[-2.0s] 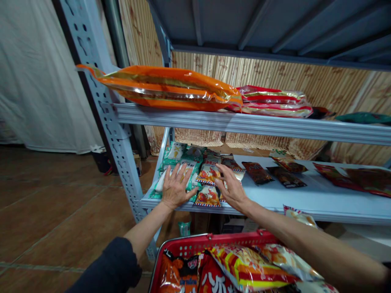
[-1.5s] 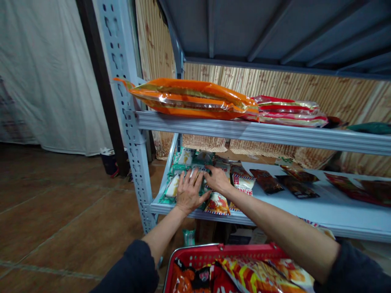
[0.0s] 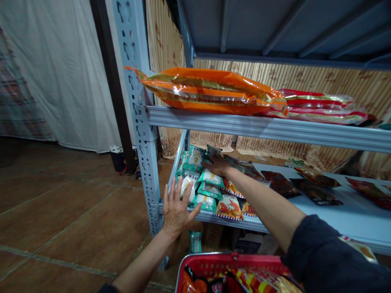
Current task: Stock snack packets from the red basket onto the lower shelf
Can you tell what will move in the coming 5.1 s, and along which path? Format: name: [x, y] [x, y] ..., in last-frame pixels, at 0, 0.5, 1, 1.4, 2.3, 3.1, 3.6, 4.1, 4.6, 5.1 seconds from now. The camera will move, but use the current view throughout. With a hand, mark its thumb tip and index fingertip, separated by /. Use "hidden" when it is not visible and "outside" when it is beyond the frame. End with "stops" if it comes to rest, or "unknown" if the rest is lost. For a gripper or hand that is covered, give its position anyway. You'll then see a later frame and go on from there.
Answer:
left hand: [199, 203]/[195, 183] [197, 191]/[192, 175] [196, 181]/[191, 168] [193, 168]/[189, 159] [198, 163]/[199, 159] unknown
right hand: [203, 164]/[209, 158] [200, 165]/[207, 158] [202, 162]/[207, 158] [199, 163]/[205, 157] [201, 164]/[207, 156] [199, 165]/[205, 158] [199, 163]/[206, 156] [205, 156]/[206, 156] [240, 164]/[234, 161] [372, 259]/[337, 237]

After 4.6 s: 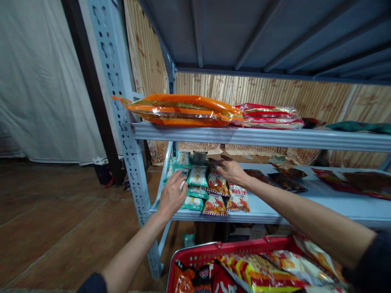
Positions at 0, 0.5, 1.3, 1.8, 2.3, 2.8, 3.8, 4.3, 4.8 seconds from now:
left hand: [186, 184]/[188, 179] [242, 292]/[248, 273] outside [224, 224]/[223, 213] [193, 187]/[186, 181] [195, 196]/[192, 192] [259, 290]/[264, 280] [248, 288]/[259, 280] outside/[293, 284]
right hand: [218, 166]/[215, 164] [301, 225]/[285, 215] outside/[388, 283] [318, 230]/[295, 212] [217, 151]/[212, 153] unknown

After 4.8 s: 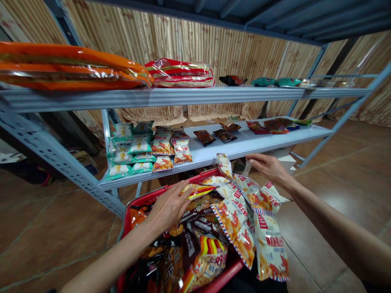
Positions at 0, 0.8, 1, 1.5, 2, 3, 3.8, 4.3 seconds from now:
white shrimp snack packet: [270, 244] [270, 244] [275, 245] [275, 245] [265, 240] [193, 230] [193, 232] [181, 247]
white shrimp snack packet: [249, 189] [249, 189] [249, 189] [258, 196] [254, 194] [199, 178] [202, 184] [194, 194]
left hand: [188, 202]/[195, 190] [259, 222]/[257, 216] [262, 218]/[258, 221] [257, 215]/[258, 223] [244, 209]/[245, 217] [185, 193]/[187, 191] [192, 194]/[192, 191] [185, 210]/[182, 207]
right hand: [250, 162]/[245, 159] [281, 186]/[280, 183] [279, 187]/[278, 184] [277, 189]/[275, 186] [279, 188]/[276, 186] [273, 189]/[270, 186] [275, 186]/[274, 179] [244, 195]/[239, 190]

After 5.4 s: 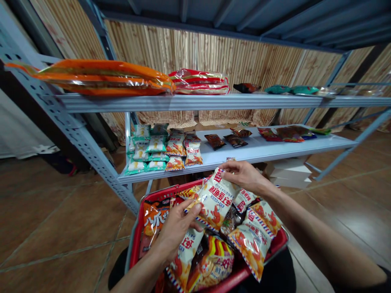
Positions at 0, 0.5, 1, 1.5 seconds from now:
white shrimp snack packet: [185, 256] [188, 254] [192, 252] [192, 250]
white shrimp snack packet: [215, 199] [212, 199] [212, 203] [203, 196]
left hand: [202, 205]/[204, 200] [199, 210]/[203, 209] [201, 217]/[206, 218] [195, 216]/[201, 216]
right hand: [221, 175]/[218, 173] [220, 172]/[219, 180] [210, 170]/[211, 177] [218, 177]/[210, 177]

